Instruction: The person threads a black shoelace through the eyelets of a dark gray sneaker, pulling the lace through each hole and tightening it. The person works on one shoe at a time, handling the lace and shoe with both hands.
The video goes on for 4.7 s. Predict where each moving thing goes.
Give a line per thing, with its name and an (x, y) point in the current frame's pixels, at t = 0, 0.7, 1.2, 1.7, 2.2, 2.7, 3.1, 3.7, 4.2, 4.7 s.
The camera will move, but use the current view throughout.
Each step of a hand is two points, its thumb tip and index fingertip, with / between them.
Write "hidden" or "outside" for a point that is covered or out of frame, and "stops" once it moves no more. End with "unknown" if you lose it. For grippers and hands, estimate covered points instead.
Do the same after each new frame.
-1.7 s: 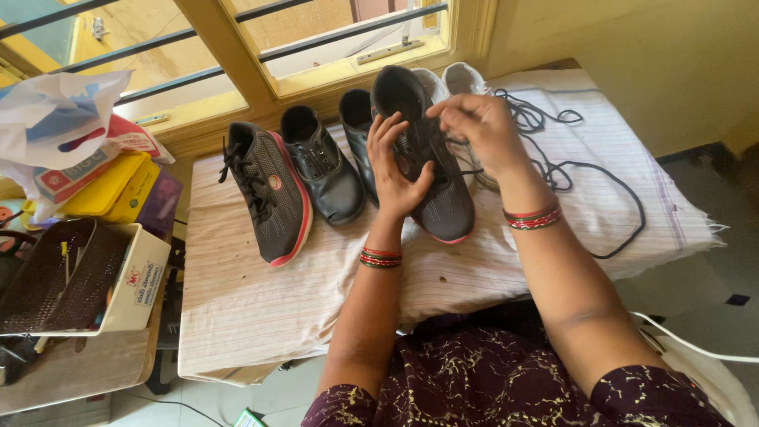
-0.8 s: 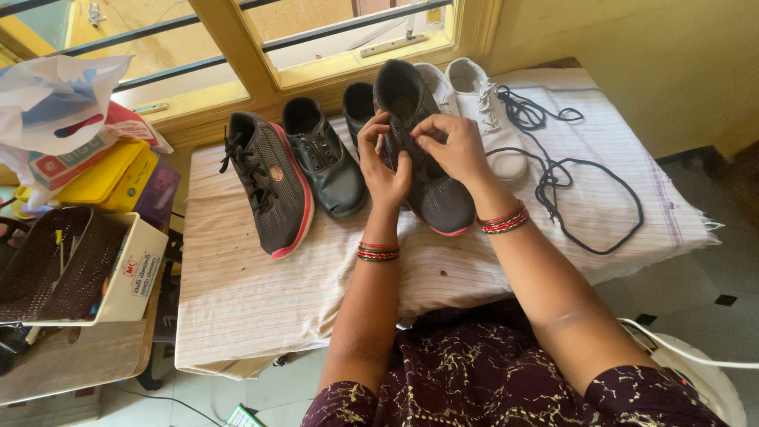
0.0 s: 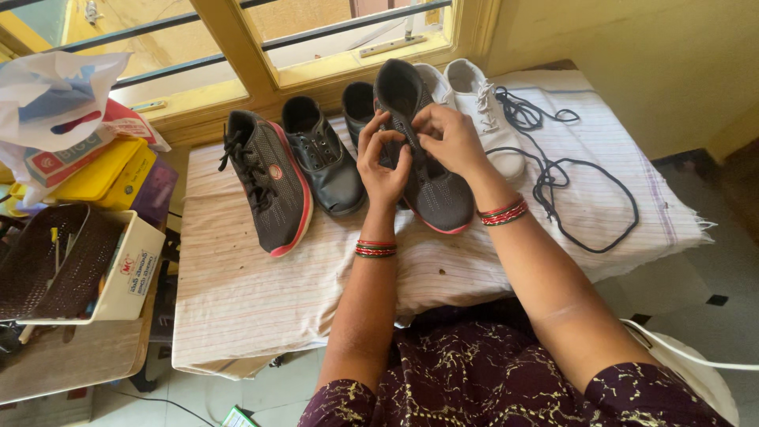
black shoelace: (414, 138) (387, 140) (387, 141) (392, 104) (418, 138) (418, 141) (418, 164) (427, 166) (444, 155) (435, 146)
left hand: (405, 147)/(400, 140) (363, 137)/(358, 134) (366, 136)/(363, 134) (453, 165)/(399, 114) (458, 176)/(402, 111) (462, 181)/(404, 109) (457, 176)/(408, 109) stops
right hand: (418, 137)/(416, 125) (413, 167)/(419, 94) (408, 161)/(419, 95) (398, 109)/(399, 119) (420, 135)/(419, 128) (422, 144)/(423, 137) (423, 166)/(430, 162) (430, 164)/(430, 160) (449, 132)/(449, 119) (430, 116)/(436, 105)

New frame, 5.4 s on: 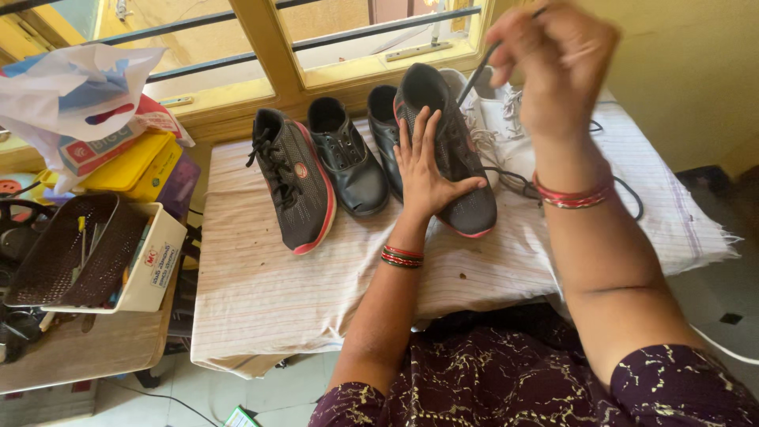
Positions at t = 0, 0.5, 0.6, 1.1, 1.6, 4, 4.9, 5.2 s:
black shoelace: (472, 81) (471, 87) (392, 77) (413, 134) (424, 144) (375, 71) (405, 142) (410, 154)
left hand: (486, 185)/(434, 113) (485, 182)/(432, 111) (484, 182)/(431, 111) (479, 179)/(430, 111) (474, 176)/(430, 111) (457, 154)/(437, 118) (339, 120)/(370, 130) (350, 129)/(376, 129)
right hand: (517, 23)/(499, 40) (489, 24)/(481, 11) (460, 74)/(454, 53) (443, 152)/(449, 144) (444, 179)/(435, 160) (425, 27)/outside (448, 196)/(482, 126) (447, 196)/(490, 127)

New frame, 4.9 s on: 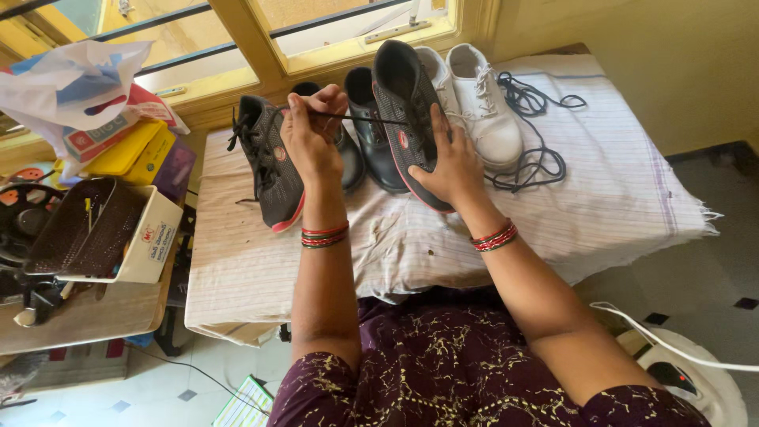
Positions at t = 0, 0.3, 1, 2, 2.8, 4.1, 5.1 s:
dark gray sneaker with red trim: (415, 126) (416, 124) (406, 139) (396, 139) (397, 131) stops
black shoelace: (359, 119) (362, 129) (333, 151) (367, 118) (401, 146) (363, 96) (367, 94)
left hand: (294, 97)/(324, 106) (300, 105)/(327, 105) (166, 73)/(234, 65) (367, 112)/(392, 107) (414, 141)/(406, 140) (402, 124)/(416, 101) (408, 128)/(407, 114)
right hand: (412, 172)/(439, 102) (410, 172)/(445, 104) (403, 169)/(451, 110) (401, 116)/(403, 101) (422, 108)/(415, 115) (414, 115)/(416, 108) (423, 120)/(414, 94)

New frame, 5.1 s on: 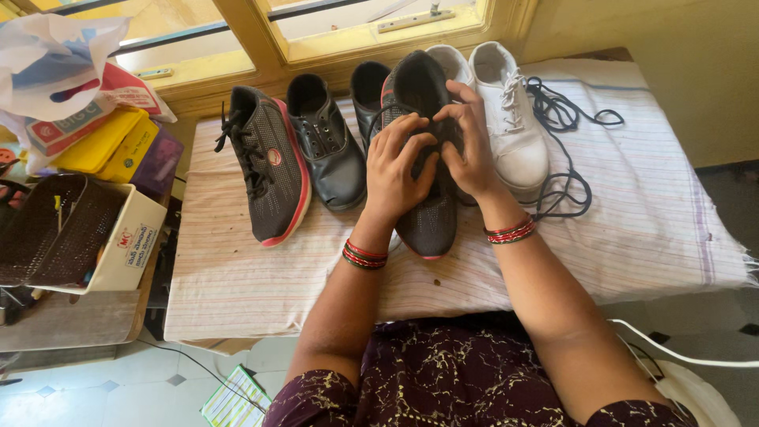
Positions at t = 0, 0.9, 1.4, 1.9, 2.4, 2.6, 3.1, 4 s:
black shoelace: (385, 114) (430, 138) (433, 139) (440, 136) stops
left hand: (431, 156)/(431, 142) (421, 141)/(422, 137) (427, 144)/(432, 132) (435, 136)/(438, 133) (435, 138)/(438, 134) stops
right hand: (448, 144)/(440, 116) (423, 154)/(442, 114) (424, 155)/(439, 114) (445, 153)/(454, 113) (458, 141)/(450, 114) (455, 139)/(447, 112) (453, 130)/(449, 113) (451, 124)/(459, 104)

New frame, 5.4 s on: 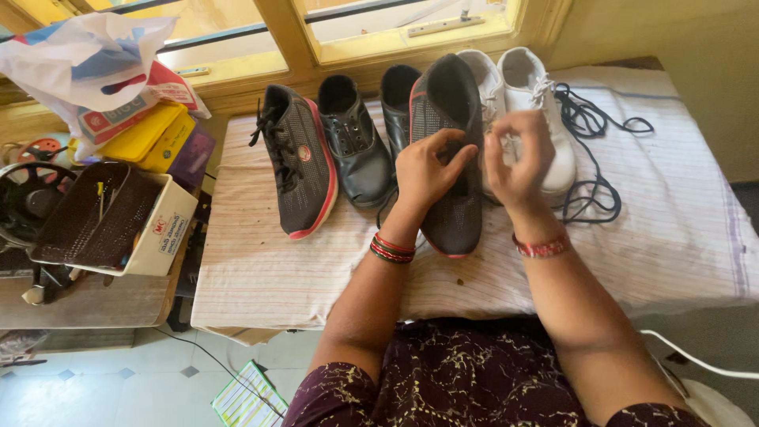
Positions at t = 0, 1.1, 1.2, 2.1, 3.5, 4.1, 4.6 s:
dark gray sneaker with red trim: (449, 157) (436, 148) (436, 148) (450, 155) stops
black shoelace: (474, 142) (456, 154) (455, 153) (482, 141) (625, 203) (499, 150) (458, 139)
left hand: (475, 149)/(461, 137) (460, 141)/(448, 130) (459, 142)/(447, 130) (478, 154)/(464, 136) (461, 156)/(442, 119) (446, 159)/(455, 114) (427, 148)/(430, 114)
right hand: (491, 131)/(499, 129) (473, 409)/(475, 386) (469, 403)/(471, 379) (482, 141)/(483, 130) outside (483, 135)/(491, 119) (463, 139)/(461, 132)

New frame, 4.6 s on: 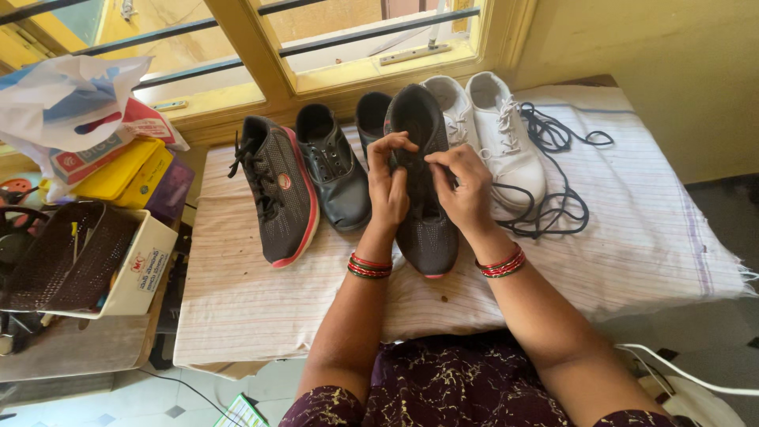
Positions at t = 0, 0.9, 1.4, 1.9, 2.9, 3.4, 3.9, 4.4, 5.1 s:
black shoelace: (429, 163) (421, 151) (415, 151) (412, 153) (410, 151) (412, 149) (429, 152) (383, 170) (369, 156)
left hand: (401, 171)/(401, 140) (406, 173)/(394, 135) (404, 171)/(400, 143) (408, 166)/(401, 155) (408, 164)/(402, 155) (407, 162)/(405, 159) (349, 154)/(347, 148) (317, 148)/(319, 147) (296, 164)/(310, 162)
right hand: (434, 162)/(431, 156) (430, 150)/(426, 145) (425, 155)/(418, 145) (422, 154)/(418, 145) (418, 153)/(429, 134) (426, 160)/(431, 116) (482, 165)/(482, 150) (459, 147)/(440, 97) (472, 142)/(435, 131)

